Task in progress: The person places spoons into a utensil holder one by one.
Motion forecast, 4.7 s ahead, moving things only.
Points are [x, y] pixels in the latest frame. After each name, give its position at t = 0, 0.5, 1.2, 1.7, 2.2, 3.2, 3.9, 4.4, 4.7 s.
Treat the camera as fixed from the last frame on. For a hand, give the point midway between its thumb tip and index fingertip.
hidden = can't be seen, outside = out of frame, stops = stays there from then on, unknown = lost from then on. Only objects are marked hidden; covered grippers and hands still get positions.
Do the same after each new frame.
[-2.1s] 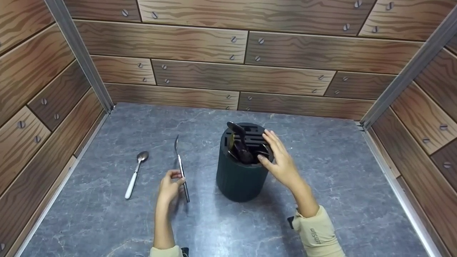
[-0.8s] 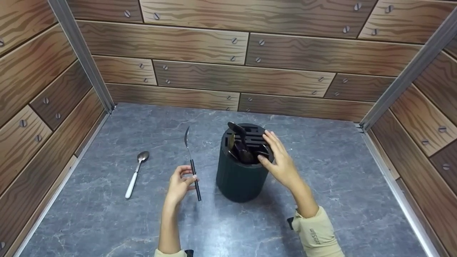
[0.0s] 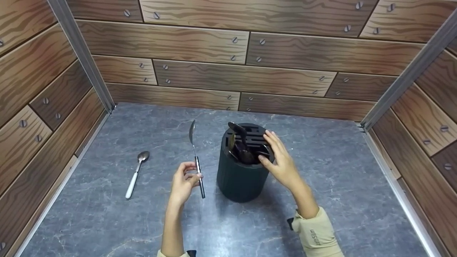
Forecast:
black-handled metal spoon: [196, 158] [203, 156] [212, 156] [218, 152] [222, 142] [244, 123] [255, 128] [266, 148] [266, 148]
left hand: [207, 172] [212, 171] [222, 172] [227, 168] [233, 159] [253, 138] [263, 135] [259, 141] [252, 144]

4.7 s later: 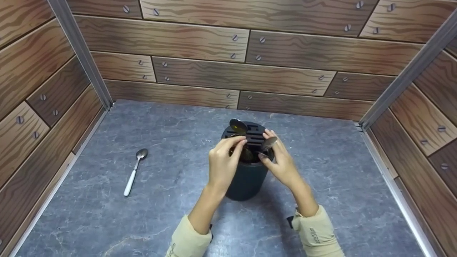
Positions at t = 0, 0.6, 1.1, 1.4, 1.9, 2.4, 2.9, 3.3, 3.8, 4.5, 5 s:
left hand: [251, 142] [223, 147] [208, 149] [198, 151] [179, 155] [164, 164] [157, 170] [155, 177] [155, 177] [146, 174] [149, 177]

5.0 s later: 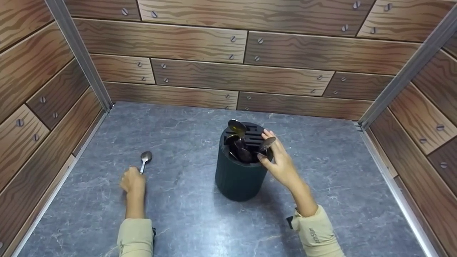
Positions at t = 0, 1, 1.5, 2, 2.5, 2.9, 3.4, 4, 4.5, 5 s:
white-handled metal spoon: [141, 173] [159, 157] [169, 153] [173, 154] [177, 153] [180, 152] [185, 151] [196, 150] [205, 149] [209, 149]
left hand: [149, 179] [169, 164] [177, 161] [182, 162] [186, 161] [188, 159] [194, 159] [205, 157] [213, 157] [218, 156]

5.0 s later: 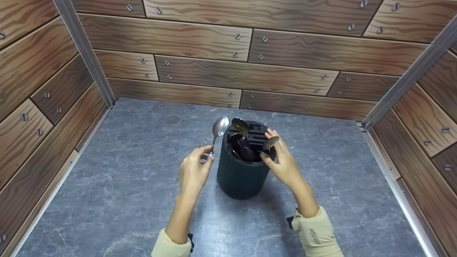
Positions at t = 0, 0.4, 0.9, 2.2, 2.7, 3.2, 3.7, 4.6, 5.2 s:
white-handled metal spoon: [213, 146] [216, 148] [217, 148] [234, 139] [241, 134] [257, 133] [260, 145] [259, 158] [260, 155]
left hand: [221, 154] [224, 155] [225, 156] [241, 148] [248, 143] [265, 142] [268, 149] [267, 162] [265, 159]

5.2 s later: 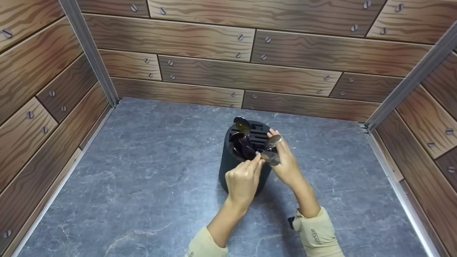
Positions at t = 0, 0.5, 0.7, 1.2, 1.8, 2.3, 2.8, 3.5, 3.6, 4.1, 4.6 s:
white-handled metal spoon: [262, 155] [254, 145] [256, 137] [259, 127] [259, 137] [259, 134] [258, 134] [261, 133] [261, 133] [265, 130] [264, 138]
left hand: [267, 159] [262, 150] [262, 143] [266, 131] [265, 135] [266, 135] [264, 137] [266, 135] [267, 135] [270, 133] [267, 143]
right hand: [270, 146] [271, 146] [271, 147] [271, 146] [270, 147] [270, 147] [270, 147] [274, 145] [274, 145] [278, 140] [276, 146]

